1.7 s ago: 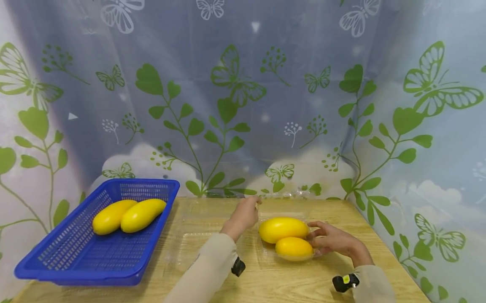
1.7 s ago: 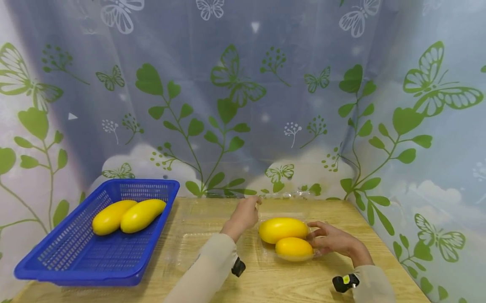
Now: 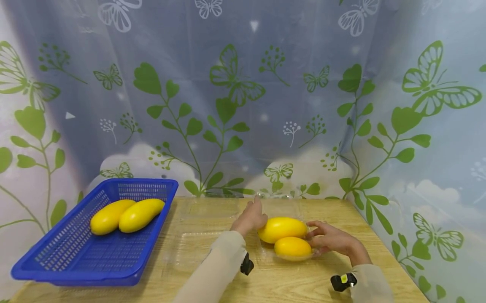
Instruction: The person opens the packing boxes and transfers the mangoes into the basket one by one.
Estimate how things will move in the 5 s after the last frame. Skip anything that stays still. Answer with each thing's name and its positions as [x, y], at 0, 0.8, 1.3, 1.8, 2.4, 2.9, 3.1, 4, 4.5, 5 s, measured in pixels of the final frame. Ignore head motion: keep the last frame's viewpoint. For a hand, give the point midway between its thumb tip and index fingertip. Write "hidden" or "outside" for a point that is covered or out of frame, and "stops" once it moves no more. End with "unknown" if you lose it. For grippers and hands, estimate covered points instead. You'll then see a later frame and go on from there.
left hand: [260, 201] [273, 206] [282, 220] [282, 222] [282, 222] [282, 221] [282, 221] [282, 216] [282, 214] [277, 213]

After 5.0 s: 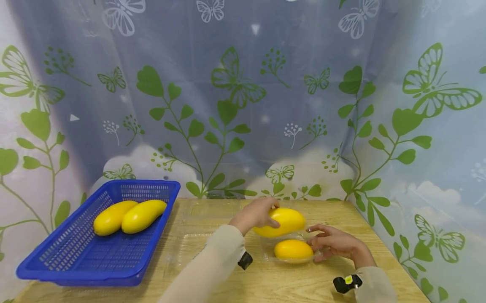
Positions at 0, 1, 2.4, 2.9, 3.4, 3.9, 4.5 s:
large yellow mango: [281, 222] [259, 224] [237, 217] [230, 215] [221, 212] [209, 210] [195, 208]
left hand: [278, 214] [258, 215] [238, 209] [232, 207] [223, 204] [212, 201] [199, 200]

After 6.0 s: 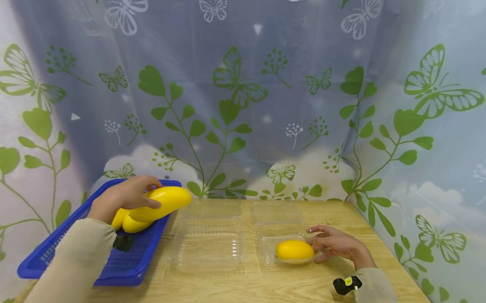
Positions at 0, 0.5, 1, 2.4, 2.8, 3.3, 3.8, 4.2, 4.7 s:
large yellow mango: [162, 203] [152, 204] [142, 209] [130, 225] [131, 230] [132, 232] [133, 232] [132, 237] [132, 238]
left hand: [167, 196] [156, 196] [147, 202] [136, 213] [138, 218] [139, 221] [140, 222] [139, 225] [138, 227]

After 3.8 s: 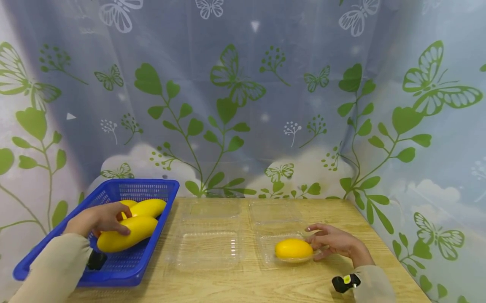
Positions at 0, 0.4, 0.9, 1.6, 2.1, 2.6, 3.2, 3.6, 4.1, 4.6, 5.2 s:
large yellow mango: [128, 234] [126, 239] [127, 240] [125, 244] [127, 243] [131, 242] stops
left hand: [137, 222] [136, 225] [135, 227] [135, 226] [136, 226] [139, 224] [150, 218] [161, 214] [181, 209] [202, 211] [223, 209]

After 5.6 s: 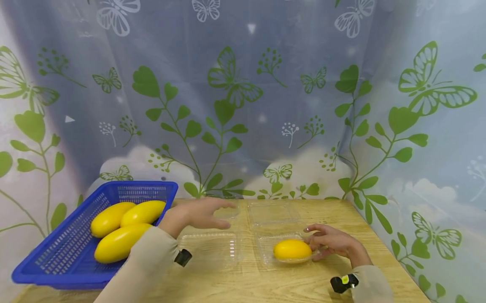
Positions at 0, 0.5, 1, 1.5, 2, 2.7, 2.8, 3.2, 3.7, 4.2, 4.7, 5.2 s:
left hand: [235, 212] [248, 216] [256, 222] [262, 229] [270, 228] [284, 232] [285, 232] [286, 233] [288, 236] [291, 237] [297, 237] [299, 243]

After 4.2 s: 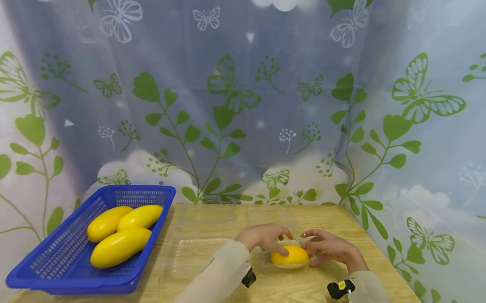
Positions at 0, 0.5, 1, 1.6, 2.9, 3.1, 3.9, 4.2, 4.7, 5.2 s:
small orange-yellow mango: [290, 255] [290, 255] [289, 255] [285, 254] [276, 251] [274, 250] [268, 245] [264, 243] [258, 241] [254, 240]
left hand: [289, 242] [294, 242] [296, 248] [290, 247] [280, 242] [278, 240] [272, 235] [268, 234] [262, 232] [259, 231]

